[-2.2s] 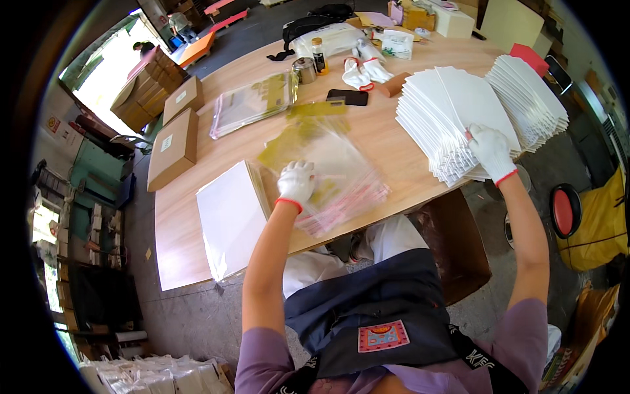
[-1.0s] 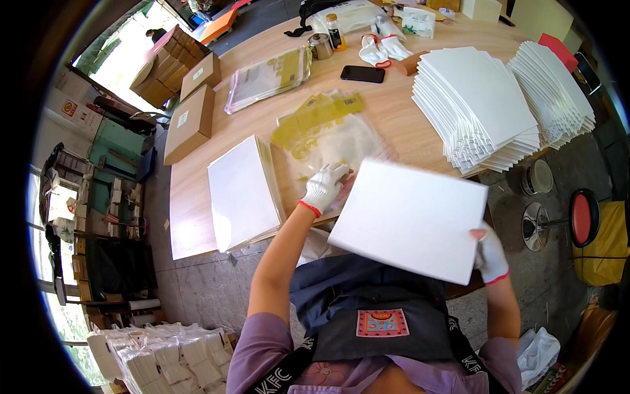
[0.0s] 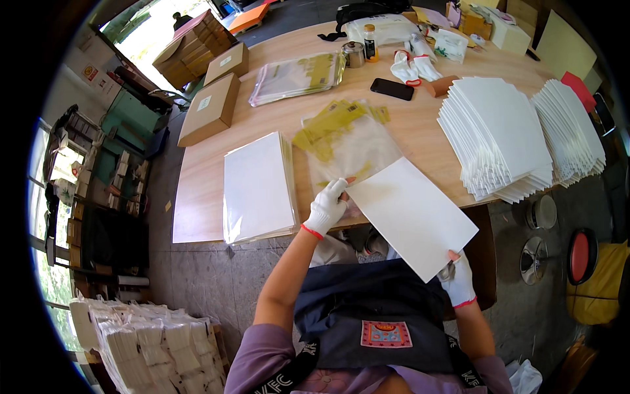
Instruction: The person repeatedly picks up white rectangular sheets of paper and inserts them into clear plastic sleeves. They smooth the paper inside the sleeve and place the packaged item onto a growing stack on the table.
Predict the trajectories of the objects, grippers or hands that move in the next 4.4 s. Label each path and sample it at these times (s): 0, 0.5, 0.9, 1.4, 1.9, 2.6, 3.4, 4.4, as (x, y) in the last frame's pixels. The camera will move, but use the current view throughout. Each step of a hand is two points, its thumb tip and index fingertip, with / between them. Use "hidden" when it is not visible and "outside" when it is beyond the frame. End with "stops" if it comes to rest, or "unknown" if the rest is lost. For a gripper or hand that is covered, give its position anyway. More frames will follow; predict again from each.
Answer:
white paper sheet: (412, 216) (403, 220) (369, 176) (365, 174) (367, 185) (360, 186) (260, 184) (259, 188)
clear plastic sleeve: (360, 154) (369, 168) (369, 174) (365, 174) (367, 185) (360, 186) (260, 184) (259, 188)
white paper sheet: (507, 123) (507, 123) (507, 123) (507, 123) (507, 123) (507, 123) (507, 123) (509, 163)
left hand: (340, 196)/(348, 188) (365, 209)/(381, 204) (379, 242)/(383, 237) (349, 239)/(354, 241) (341, 249)/(342, 250) (335, 233)/(330, 227) (229, 238)/(221, 226) (359, 202)/(355, 189)
right hand: (451, 251)/(446, 240) (444, 261)/(436, 255) (400, 228)/(391, 225) (356, 243)/(361, 237) (480, 258)/(482, 256) (415, 217)/(422, 221) (312, 215)/(315, 217) (523, 202)/(512, 200)

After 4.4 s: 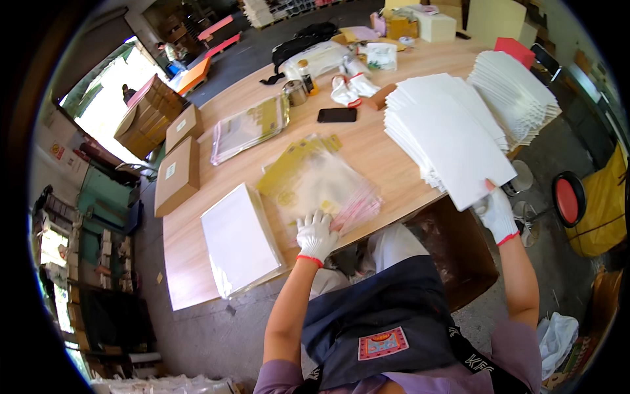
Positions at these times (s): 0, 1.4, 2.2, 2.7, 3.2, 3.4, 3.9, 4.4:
white paper sheet: (461, 146) (377, 226) (330, 207) (329, 207) (333, 214) (329, 214) (329, 220) (236, 243)
clear plastic sleeve: (330, 191) (318, 194) (328, 205) (329, 206) (333, 214) (329, 214) (329, 220) (236, 243)
left hand: (334, 229)/(327, 218) (315, 235)/(306, 222) (361, 258)/(363, 251) (333, 270)/(336, 270) (323, 281)/(320, 278) (329, 274)/(329, 269) (319, 269)/(316, 264) (218, 292)/(215, 286)
right hand: (485, 176)/(475, 178) (422, 240)/(414, 237) (370, 242)/(361, 240) (339, 270)/(341, 264) (474, 264)/(476, 258) (416, 244)/(413, 233) (388, 230)/(391, 233) (278, 265)/(287, 266)

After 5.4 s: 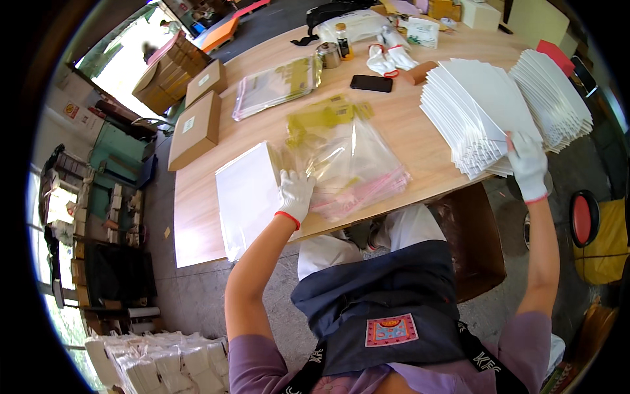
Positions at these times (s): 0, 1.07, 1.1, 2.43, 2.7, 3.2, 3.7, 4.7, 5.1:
white paper sheet: (497, 101) (408, 231) (409, 233) (393, 213) (357, 176) (355, 175) (356, 184) (344, 185) (253, 201)
clear plastic sleeve: (349, 165) (356, 160) (356, 160) (363, 176) (355, 173) (355, 175) (356, 184) (344, 185) (253, 201)
left hand: (303, 189)/(309, 180) (335, 195)/(338, 183) (336, 195)/(339, 184) (392, 223)/(393, 214) (384, 234)/(385, 226) (350, 238)/(357, 240) (337, 251)/(334, 247) (325, 236)/(319, 225) (231, 253)/(227, 243)
right hand: (509, 142)/(511, 134) (473, 220)/(461, 210) (465, 226)/(453, 216) (433, 240)/(427, 238) (401, 220)/(392, 215) (359, 243)/(363, 237) (483, 253)/(487, 248) (399, 216)/(397, 219) (297, 227)/(304, 229)

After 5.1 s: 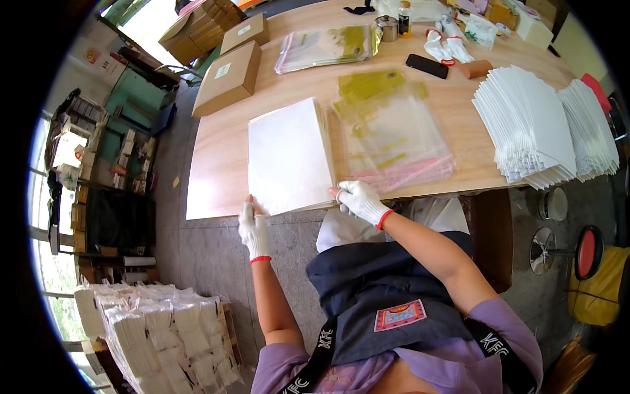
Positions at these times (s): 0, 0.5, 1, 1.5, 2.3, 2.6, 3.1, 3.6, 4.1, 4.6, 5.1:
white paper sheet: (543, 115) (548, 123) (546, 132) (537, 136) (450, 185) (449, 184) (438, 196) (409, 151) (408, 152) (405, 159) (405, 164)
clear plastic sleeve: (394, 140) (394, 140) (395, 138) (400, 143) (401, 126) (402, 128) (406, 147) (409, 151) (408, 152) (405, 159) (405, 164)
left hand: (254, 210)/(250, 200) (259, 206)/(242, 191) (393, 178)/(395, 159) (380, 152)/(376, 143) (381, 151)/(385, 146) (387, 158)/(396, 150) (424, 207)/(426, 196) (395, 212)/(398, 216) (378, 210)/(383, 215) (377, 222)/(380, 215) (374, 210)/(370, 202)
right hand: (334, 193)/(339, 197) (538, 155)/(546, 149) (539, 195)/(545, 185) (561, 178)/(558, 176) (494, 213)/(485, 202) (486, 217)/(477, 206) (465, 233)/(455, 229) (417, 217)/(412, 215) (403, 220)/(404, 218) (470, 219)/(474, 205) (457, 197)/(456, 201)

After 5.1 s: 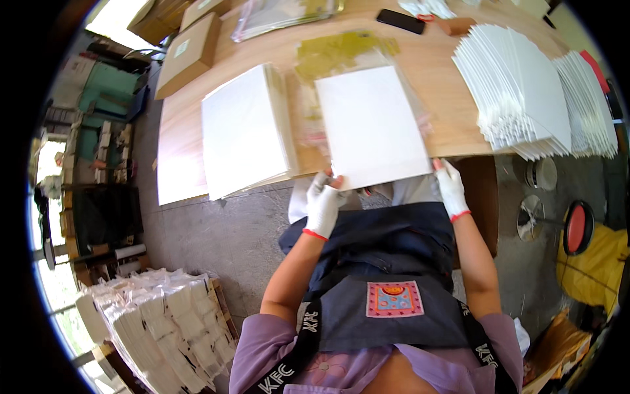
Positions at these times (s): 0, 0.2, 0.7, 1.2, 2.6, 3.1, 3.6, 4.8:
white paper sheet: (372, 127) (349, 119) (244, 129) stops
clear plastic sleeve: (372, 127) (349, 119) (244, 129) stops
white paper sheet: (535, 84) (535, 84) (535, 84) (542, 93) (416, 167) (416, 152) (404, 158) (376, 121)
clear plastic sleeve: hidden hidden (367, 101) (367, 101) (367, 100) (362, 90) (380, 119) (376, 121)
left hand: (339, 178)/(336, 170) (318, 180)/(312, 164) (217, 191)/(203, 180) (232, 167)/(218, 142) (332, 130)/(338, 122) (348, 133)/(359, 115) (392, 178)/(401, 168) (345, 193)/(344, 189)
right hand: (435, 162)/(433, 166) (417, 163)/(413, 164) (326, 147)/(325, 150) (523, 114)/(533, 113) (472, 188)/(464, 176) (461, 187)/(454, 177) (439, 198)/(432, 194) (486, 219)/(490, 220)

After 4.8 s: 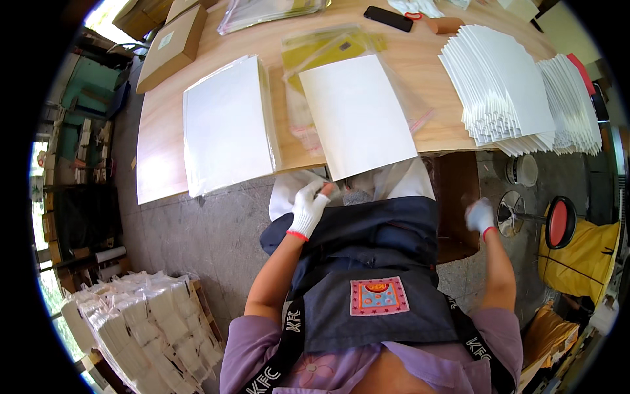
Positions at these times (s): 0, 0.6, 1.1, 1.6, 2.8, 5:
white paper sheet: (358, 116) (350, 118) (267, 118) (227, 124) stops
clear plastic sleeve: (358, 116) (350, 118) (267, 118) (227, 124) stops
white paper sheet: (512, 78) (512, 78) (512, 78) (512, 78) (440, 168) (361, 113)
clear plastic sleeve: hidden hidden (352, 95) (352, 95) (366, 92) (360, 109)
left hand: (326, 189)/(326, 185) (317, 170)/(309, 165) (226, 186)/(220, 174) (188, 197)/(174, 189) (357, 129)/(355, 116) (370, 181)/(371, 175)
right hand: (468, 213)/(473, 214) (408, 153)/(416, 157) (344, 161)/(338, 162) (399, 132)/(392, 130) (496, 192)/(478, 180) (394, 174)/(385, 166)

